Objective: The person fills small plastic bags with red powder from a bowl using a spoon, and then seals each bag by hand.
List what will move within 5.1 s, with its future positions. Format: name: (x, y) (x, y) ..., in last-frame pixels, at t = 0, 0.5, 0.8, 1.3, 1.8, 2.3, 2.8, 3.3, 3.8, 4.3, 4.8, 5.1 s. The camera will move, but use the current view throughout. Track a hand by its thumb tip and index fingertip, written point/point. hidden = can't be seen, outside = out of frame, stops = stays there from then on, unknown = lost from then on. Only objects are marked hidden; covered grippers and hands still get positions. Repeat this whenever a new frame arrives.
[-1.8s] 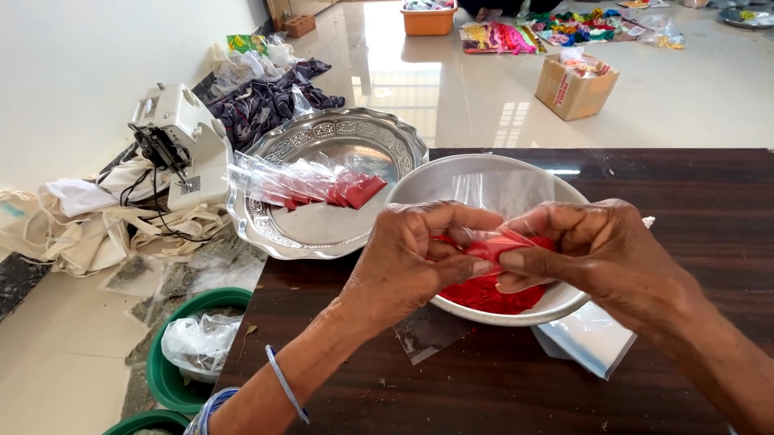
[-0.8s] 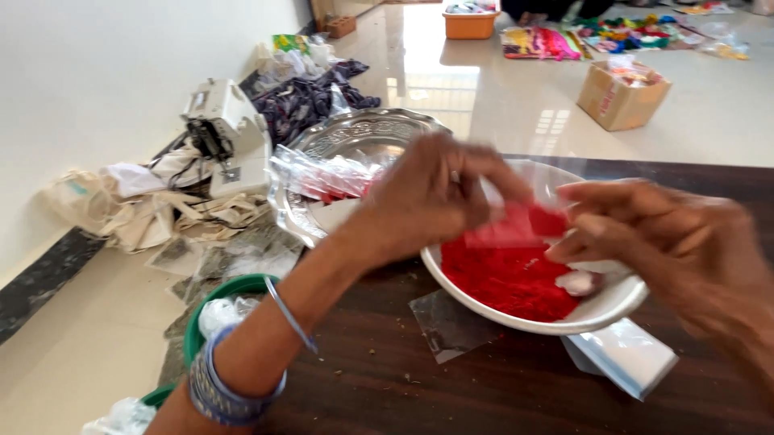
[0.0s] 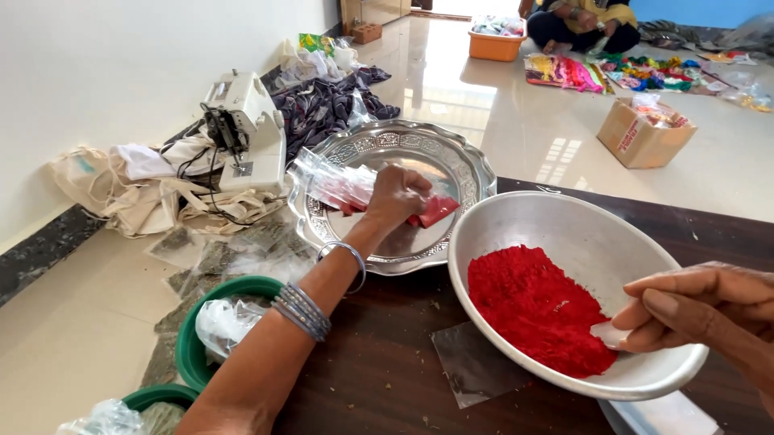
clear plastic bag of red powder: (435, 205) (453, 213) stops
small clear plastic bag: hidden hidden hidden outside outside (707, 408) (645, 336) (595, 294) (590, 291) (571, 290) (610, 333) (602, 347)
left hand: (429, 201)/(430, 189) (418, 215)/(420, 190) (476, 273)/(472, 256) (477, 249)/(472, 240) (438, 277)/(439, 264) (448, 278)/(453, 265) (614, 297)/(624, 294) (560, 277)/(555, 272) (552, 260)/(550, 267) (551, 254)/(530, 269) (584, 299)/(569, 303) (594, 310)/(588, 307)
right hand: (669, 286)/(647, 290) outside outside outside (693, 419)/(721, 396) (724, 412)/(713, 391) (756, 351)/(740, 340) (659, 285)/(654, 283) (652, 287)/(636, 284) (644, 305)/(630, 301) (679, 284)/(663, 294) (658, 311)/(642, 293)

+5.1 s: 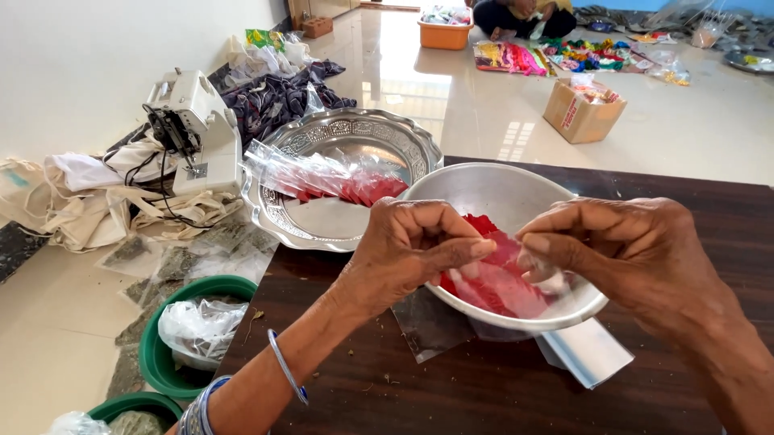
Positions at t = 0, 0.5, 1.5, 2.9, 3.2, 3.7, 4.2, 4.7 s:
small clear plastic bag: (498, 284) (500, 315) (504, 273) (481, 285) (492, 278) (504, 296) (489, 299) (470, 281)
left hand: (482, 250)/(480, 250) (482, 276)/(479, 271) (473, 236)/(484, 239) (465, 217)/(445, 268) (475, 234)/(481, 246) (487, 250)/(493, 241) (488, 261)/(490, 249) (475, 238)/(475, 242)
right hand: (541, 248)/(532, 236) (535, 283)/(518, 273) (542, 231)/(557, 248) (532, 259)/(523, 253) (529, 249)/(537, 258) (528, 241)/(520, 246) (538, 277)/(525, 263) (525, 257)/(517, 249)

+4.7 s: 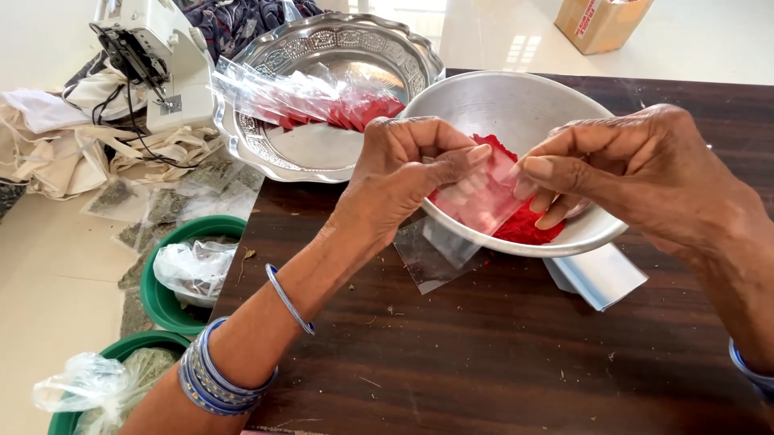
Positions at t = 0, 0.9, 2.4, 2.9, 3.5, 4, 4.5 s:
small clear plastic bag: (474, 205) (495, 215) (493, 183) (477, 165) (490, 169) (496, 176) (509, 174)
left hand: (481, 154)/(480, 159) (509, 151)/(505, 193) (499, 149)/(496, 157) (467, 137)/(461, 105) (466, 179)/(509, 135) (475, 177)/(516, 117) (501, 204)/(519, 100)
right hand: (538, 175)/(528, 166) (518, 190)/(519, 202) (512, 175)/(508, 170) (508, 180)/(515, 175) (508, 181)/(518, 163) (511, 227)/(499, 194) (494, 227)/(489, 192)

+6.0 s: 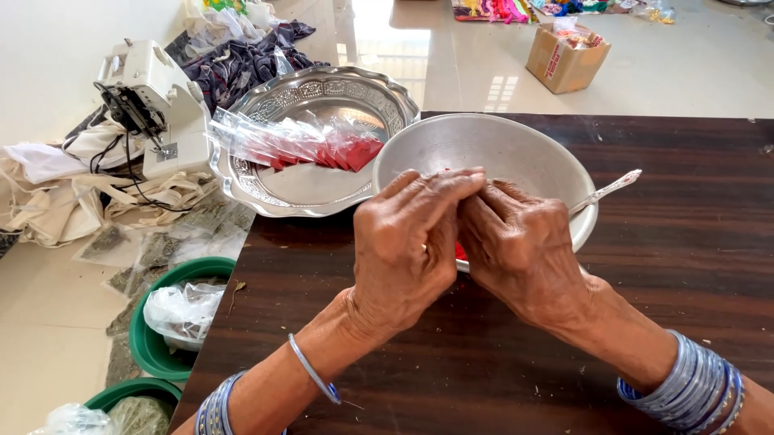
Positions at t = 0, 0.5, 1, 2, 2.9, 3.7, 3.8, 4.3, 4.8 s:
small clear plastic bag: hidden (464, 192) (440, 176) (442, 201) (449, 210) (471, 211) (452, 189) (417, 175) (417, 175)
metal spoon: (585, 202) (585, 202) (585, 202) (585, 202) (585, 202) (557, 206) (552, 209) (503, 201) (497, 185)
left hand: (456, 194)/(480, 173) (451, 214)/(458, 174) (455, 245)/(464, 142) (453, 265)/(480, 193) (451, 282)/(486, 210) (478, 279)/(499, 185) (469, 245)/(479, 168) (441, 212)/(427, 145) (437, 211)/(426, 142)
right hand: (460, 221)/(456, 189) (456, 220)/(457, 199) (457, 211)/(431, 174) (458, 245)/(439, 213) (474, 257)/(426, 211) (577, 180)/(583, 169) (576, 185)/(580, 172) (533, 175)/(525, 166) (522, 170)/(517, 157)

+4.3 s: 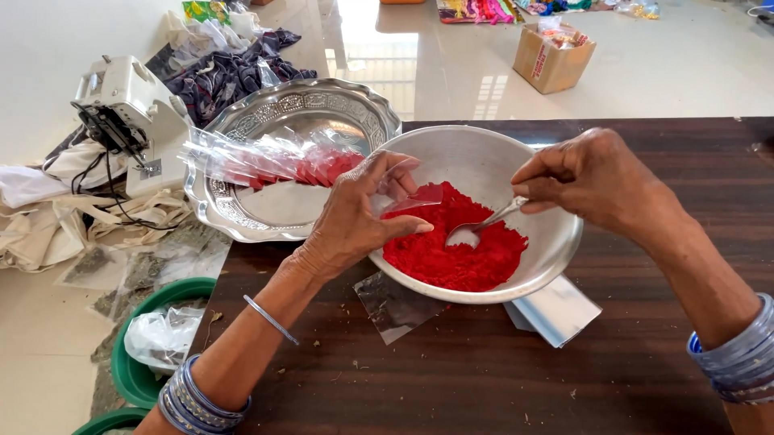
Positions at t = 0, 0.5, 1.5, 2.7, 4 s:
small clear plastic bag: (406, 197) (406, 197) (409, 195) (431, 204) (432, 201)
metal spoon: (496, 216) (489, 201) (492, 209) (530, 180) (519, 191)
left hand: (432, 235)/(416, 165) (429, 234)/(414, 162) (425, 234)/(416, 162) (446, 244)/(432, 176) (434, 225)/(437, 175)
right hand: (525, 192)/(517, 182) (513, 187)/(509, 174) (529, 185)/(526, 171) (586, 131)/(581, 126) (554, 156)/(551, 149)

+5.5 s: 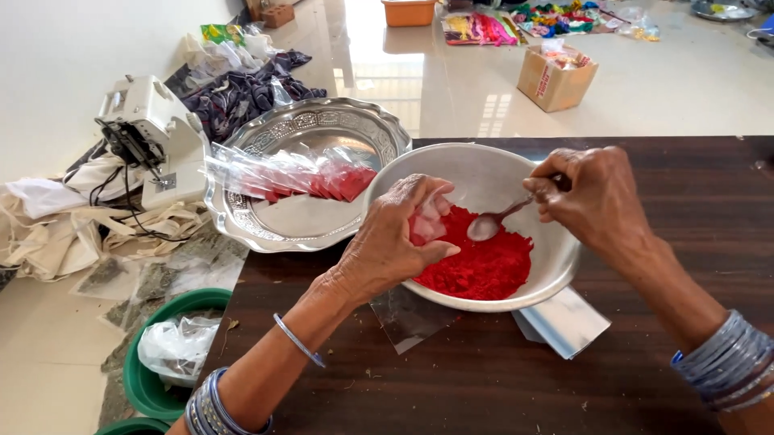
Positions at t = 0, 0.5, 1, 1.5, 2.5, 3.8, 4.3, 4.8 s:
small clear plastic bag: (428, 220) (431, 217) (441, 222) (447, 230) (407, 188) (436, 229) (461, 202) (456, 193)
metal spoon: (513, 209) (521, 201) (539, 192) (520, 200) (550, 220) (537, 238) stops
left hand: (456, 252)/(450, 186) (450, 250)/(449, 186) (454, 253)/(450, 196) (454, 260)/(454, 211) (419, 206)/(434, 174) (428, 191)/(482, 167) (453, 236)/(476, 188) (447, 226)/(455, 215)
right hand: (533, 180)/(535, 176) (564, 164)/(566, 158) (605, 142)/(606, 139) (583, 154)/(584, 147) (574, 174)/(574, 169) (471, 223)/(466, 212) (495, 189)/(491, 179) (484, 200)/(494, 192)

